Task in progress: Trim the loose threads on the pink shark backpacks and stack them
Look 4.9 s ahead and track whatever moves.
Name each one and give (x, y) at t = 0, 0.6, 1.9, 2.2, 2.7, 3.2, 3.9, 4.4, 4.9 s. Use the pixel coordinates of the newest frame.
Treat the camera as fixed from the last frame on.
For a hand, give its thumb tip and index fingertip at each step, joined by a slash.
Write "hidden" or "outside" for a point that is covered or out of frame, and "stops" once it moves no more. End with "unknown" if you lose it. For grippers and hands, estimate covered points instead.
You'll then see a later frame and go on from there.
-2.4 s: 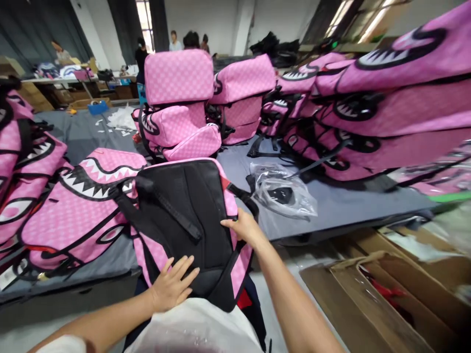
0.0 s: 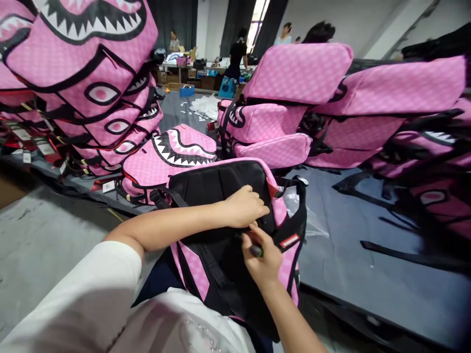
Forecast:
pink shark backpack: (232, 240) (225, 219) (225, 212) (229, 211) (229, 208) stops
green pen-shaped tool with black end: (256, 250) (313, 253) (321, 244) (321, 245) (316, 242) (321, 239) (310, 226) (322, 235) (313, 233)
left hand: (258, 224)/(257, 215) (263, 231)/(262, 225) (271, 231)/(268, 233) (273, 233)/(271, 234) stops
right hand: (248, 236)/(252, 227) (285, 231)/(288, 231) (290, 227)/(289, 236) (291, 229)/(290, 238) (292, 228)/(290, 236) (290, 226)/(288, 236) (278, 223)/(288, 234) (289, 226)/(294, 234) (283, 227)/(289, 234)

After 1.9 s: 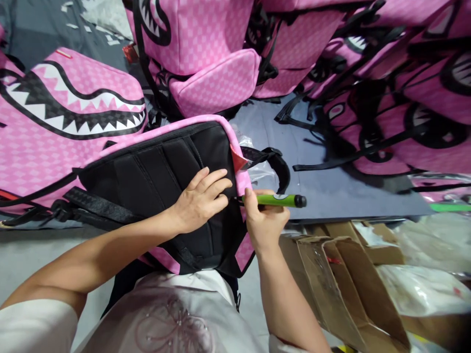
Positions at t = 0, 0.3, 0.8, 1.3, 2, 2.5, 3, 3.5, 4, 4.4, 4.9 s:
pink shark backpack: (168, 196) (173, 193) (172, 187) (174, 185) (173, 183) (176, 185) (174, 183) (175, 187) (173, 194) (180, 201) (194, 253)
green pen-shaped tool with black end: (274, 200) (274, 200) (268, 196) (273, 193) (262, 181) (274, 188) (265, 187) (269, 193) (266, 199) (259, 197) (288, 300)
left hand: (224, 200)/(222, 202) (226, 201)/(225, 202) (227, 201)/(226, 201) (227, 201)/(225, 199) (226, 201)/(225, 198) (226, 202)/(224, 198) (225, 201)/(224, 197) (225, 202)/(224, 197) (223, 201)/(224, 197) (225, 201)/(223, 195) (226, 234)/(217, 219)
right hand: (243, 190)/(243, 198) (244, 191)/(244, 199) (245, 188)/(244, 196) (243, 187)/(242, 196) (230, 188)/(242, 196) (242, 187)/(247, 192) (236, 190)/(242, 193) (239, 191)/(245, 197) (238, 193)/(245, 196) (236, 191)/(243, 197) (255, 255)/(272, 254)

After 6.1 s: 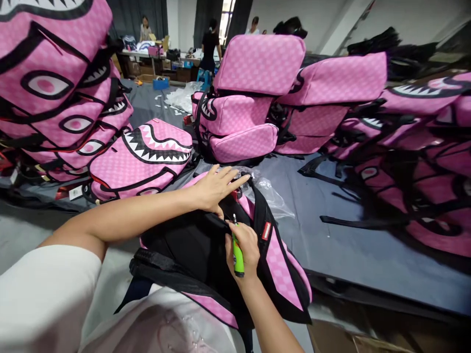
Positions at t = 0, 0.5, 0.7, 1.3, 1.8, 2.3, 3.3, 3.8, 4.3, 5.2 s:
pink shark backpack: (221, 250) (223, 249) (223, 244) (220, 242) stops
green pen-shaped tool with black end: (238, 252) (250, 244) (249, 215) (245, 218) stops
left hand: (224, 211)/(248, 177) (226, 205)/(248, 179) (227, 205)/(245, 177) (226, 201)/(238, 176) (225, 201)/(238, 177) (226, 201)/(237, 176) (226, 199)/(237, 177) (226, 199)/(238, 177) (227, 197)/(238, 177) (227, 194)/(237, 177)
right hand: (229, 235)/(228, 225) (239, 227)/(244, 214) (236, 210)/(247, 197) (234, 219)/(232, 214) (235, 219)/(230, 212) (239, 219)/(228, 216) (239, 219)/(228, 215) (234, 218)/(231, 213) (236, 212)/(236, 216) (233, 214)/(232, 212)

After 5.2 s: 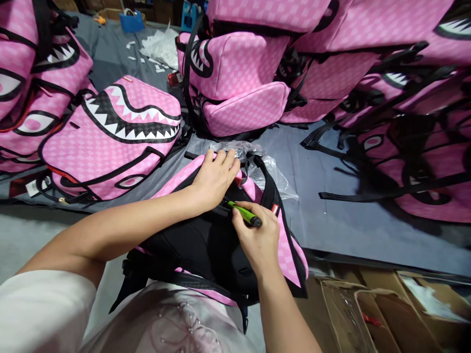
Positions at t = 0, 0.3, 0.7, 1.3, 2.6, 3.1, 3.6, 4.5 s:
pink shark backpack: (217, 235) (214, 235) (219, 236) (230, 253) (235, 249) (227, 243) (224, 240) (223, 236)
green pen-shaped tool with black end: (244, 214) (241, 212) (242, 213) (240, 223) (224, 208) (226, 209) (223, 208) (222, 206)
left hand: (225, 181)/(237, 159) (225, 183)/(237, 159) (219, 192)/(239, 160) (197, 190)/(235, 159) (196, 182)/(216, 150) (195, 179)/(216, 150) stops
right hand: (234, 208)/(232, 205) (233, 209)/(230, 204) (234, 209)/(232, 204) (232, 220)/(229, 215) (216, 206)/(215, 198) (216, 207)/(212, 198) (215, 207)/(211, 197) (220, 207)/(211, 198)

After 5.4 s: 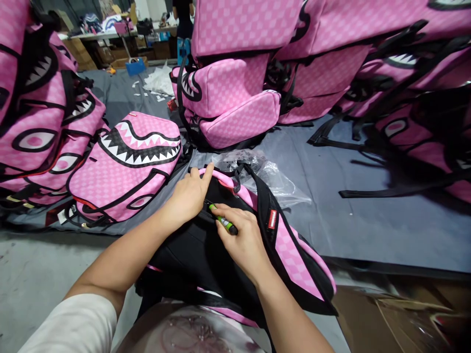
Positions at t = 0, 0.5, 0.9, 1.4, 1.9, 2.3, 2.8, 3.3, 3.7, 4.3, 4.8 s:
pink shark backpack: (232, 250) (234, 253) (231, 254) (233, 254) (235, 255) (235, 253) (240, 262) (241, 256) (238, 256) (233, 264) (230, 266)
green pen-shaped tool with black end: (223, 220) (225, 218) (219, 216) (220, 216) (220, 215) (223, 216) (284, 203) (276, 189) (271, 180) (282, 187) (281, 189)
left hand: (198, 192)/(210, 164) (198, 192)/(210, 164) (198, 192)/(210, 164) (197, 192)/(209, 164) (198, 192)/(210, 164) (198, 192)/(210, 164) (184, 209)/(196, 178) (185, 205)/(198, 174) stops
right hand: (218, 219)/(208, 211) (219, 220)/(209, 210) (217, 220)/(207, 209) (218, 218)/(210, 210) (216, 214)/(213, 208) (215, 214)/(212, 209) (286, 206)/(274, 198) (254, 190)/(257, 185) (261, 181)/(264, 180) (271, 186)/(275, 186) (275, 188)/(270, 186)

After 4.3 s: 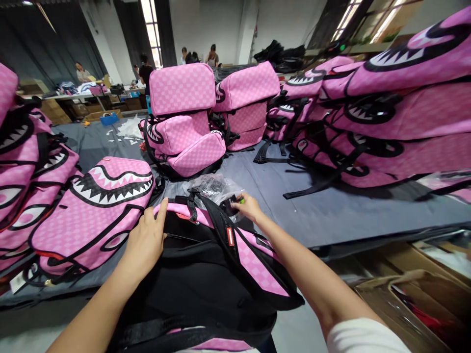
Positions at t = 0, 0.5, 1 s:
pink shark backpack: (206, 277) (203, 279) (191, 281)
green pen-shaped tool with black end: (241, 201) (239, 203) (256, 230)
small shiny black part: (230, 206) (230, 206) (230, 217)
left hand: (160, 232)/(165, 201) (160, 231)/(166, 200) (184, 221)/(182, 204)
right hand: (232, 202)/(236, 201) (234, 203)/(231, 202) (247, 221)/(236, 220)

